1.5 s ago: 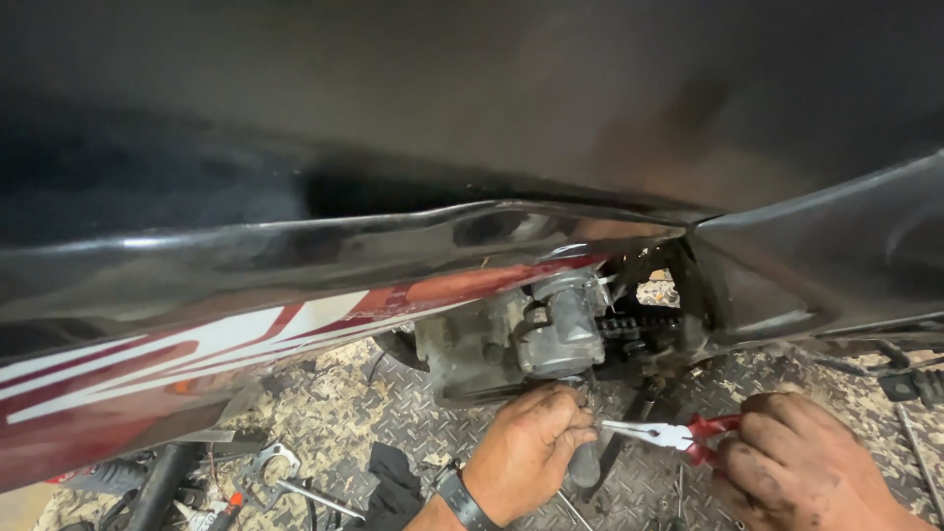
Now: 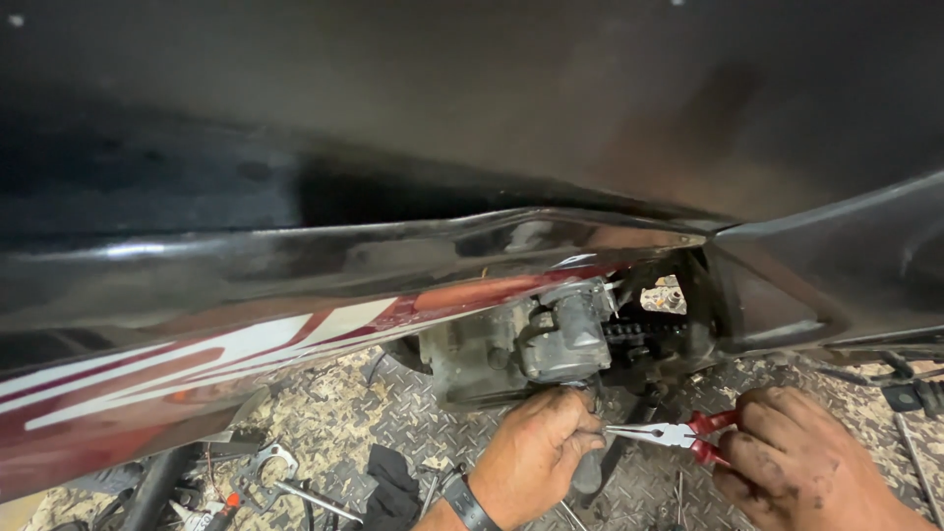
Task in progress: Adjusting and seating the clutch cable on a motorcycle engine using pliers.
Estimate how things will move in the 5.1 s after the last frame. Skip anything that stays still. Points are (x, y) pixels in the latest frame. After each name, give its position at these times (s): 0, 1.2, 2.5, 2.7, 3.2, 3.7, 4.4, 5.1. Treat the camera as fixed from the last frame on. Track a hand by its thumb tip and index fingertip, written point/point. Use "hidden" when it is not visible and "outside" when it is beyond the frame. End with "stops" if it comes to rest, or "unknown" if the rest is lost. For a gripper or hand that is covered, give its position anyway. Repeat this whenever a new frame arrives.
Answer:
red-handled needle-nose pliers: (687, 435) (682, 459) (667, 453) (665, 460) (661, 462) (664, 454) stops
left hand: (591, 438)/(579, 437) (586, 429)/(592, 411) stops
right hand: (707, 469)/(726, 452) (701, 513)/(705, 479) (670, 485)/(694, 475) (658, 480)/(686, 473) (663, 476)/(690, 486) (659, 494)/(694, 480) (690, 457)/(700, 469) (665, 476)/(688, 468)

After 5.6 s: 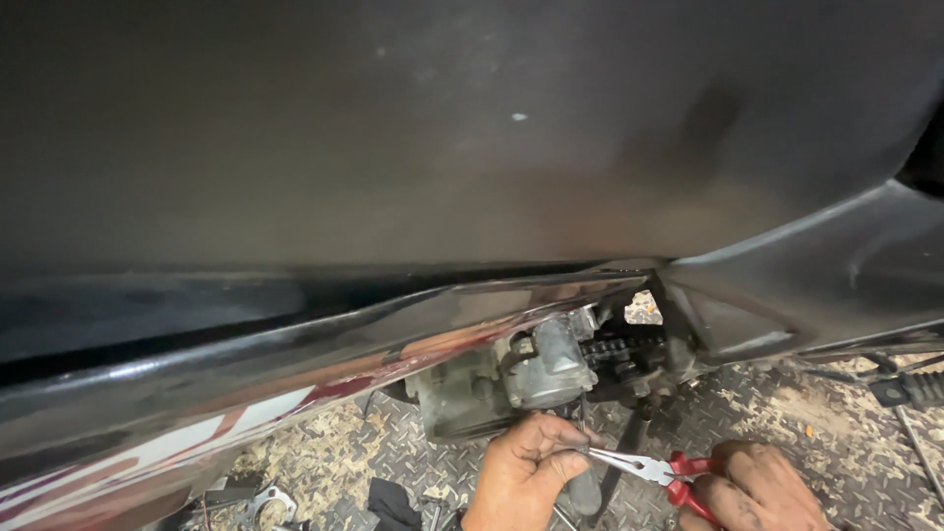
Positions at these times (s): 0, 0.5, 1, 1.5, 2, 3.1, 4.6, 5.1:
red-handled needle-nose pliers: (667, 472) (661, 472) (673, 478) (669, 480) (672, 482) (674, 490) hidden outside
left hand: (584, 458)/(586, 444) (583, 456)/(585, 444) (582, 454)/(585, 446) (580, 457)/(581, 432) (569, 456)/(586, 435) (585, 454)/(586, 446) (577, 465)/(563, 446) (577, 470)/(564, 456)
right hand: (673, 484)/(693, 492) (672, 480)/(688, 496) (685, 518)/(703, 493) (689, 514)/(699, 490) (694, 509)/(706, 497) (725, 450)/(749, 454) unknown

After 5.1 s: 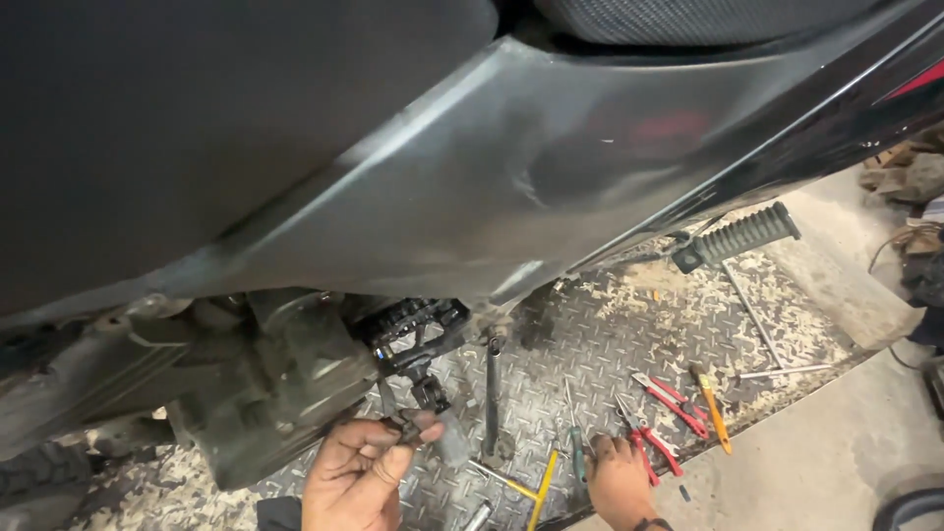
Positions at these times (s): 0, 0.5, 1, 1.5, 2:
thin long-shaft screwdriver: hidden (579, 446) (525, 427) (521, 414) (522, 407)
left hand: (407, 450)/(390, 441) (412, 441)/(396, 431) (406, 443)/(389, 430) (407, 433)/(397, 424) (406, 431)/(398, 421)
right hand: (589, 461)/(598, 446) (618, 463)/(597, 430) (584, 467)/(539, 411) (590, 448)/(534, 400) (587, 438)/(537, 395)

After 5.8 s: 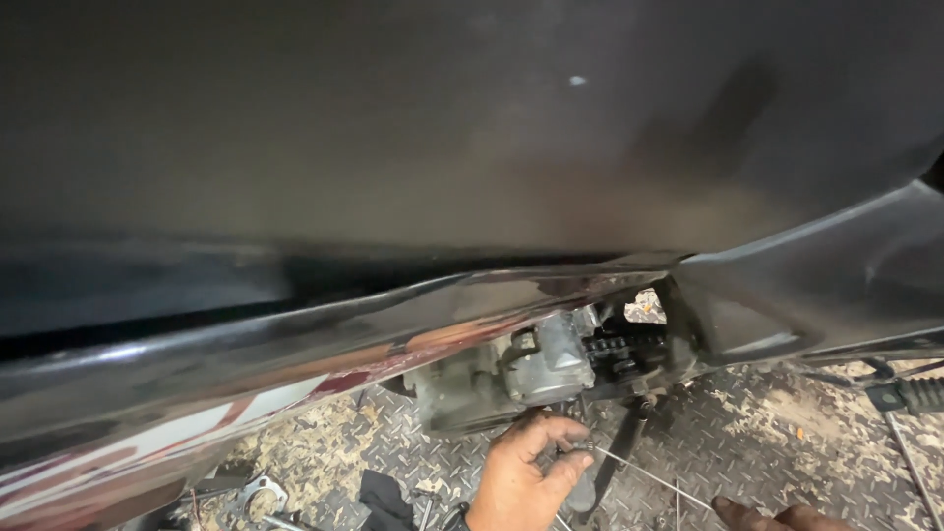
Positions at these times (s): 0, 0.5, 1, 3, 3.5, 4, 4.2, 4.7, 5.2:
black cable with small end fitting: (577, 445) (573, 446) (573, 448) (574, 446) (581, 450) (595, 455) (595, 456) stops
left hand: (585, 460)/(585, 438) (582, 458)/(586, 435) (584, 457)/(586, 438) (577, 454)/(577, 439) (583, 459)/(578, 451) (598, 456)/(604, 454) (590, 459)/(595, 446) (584, 467)/(585, 445) (587, 462)/(585, 447)

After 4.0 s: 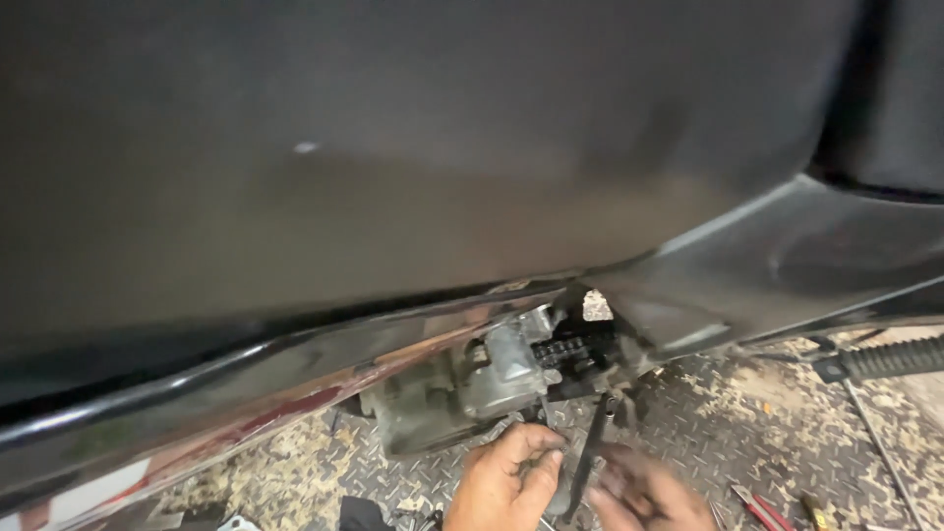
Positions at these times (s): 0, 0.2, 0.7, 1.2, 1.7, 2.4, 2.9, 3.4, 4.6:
thin long-shaft screwdriver: hidden (603, 437) (601, 443) (599, 451) (597, 452) (592, 455) (587, 457) (618, 432) (608, 435)
left hand: (554, 454)/(561, 451) (547, 457)/(552, 444) (543, 466)/(543, 443) (546, 460)/(543, 445) (540, 463)/(546, 441) (537, 461)/(545, 444) (537, 463)/(544, 444) (542, 465)/(552, 445) (541, 452)/(542, 445)
right hand: outside/(577, 500) (562, 461)/(567, 436) (560, 463)/(562, 444) (555, 463)/(554, 444) (556, 460)/(556, 454) (551, 458)/(552, 443) (553, 459)/(552, 442) stops

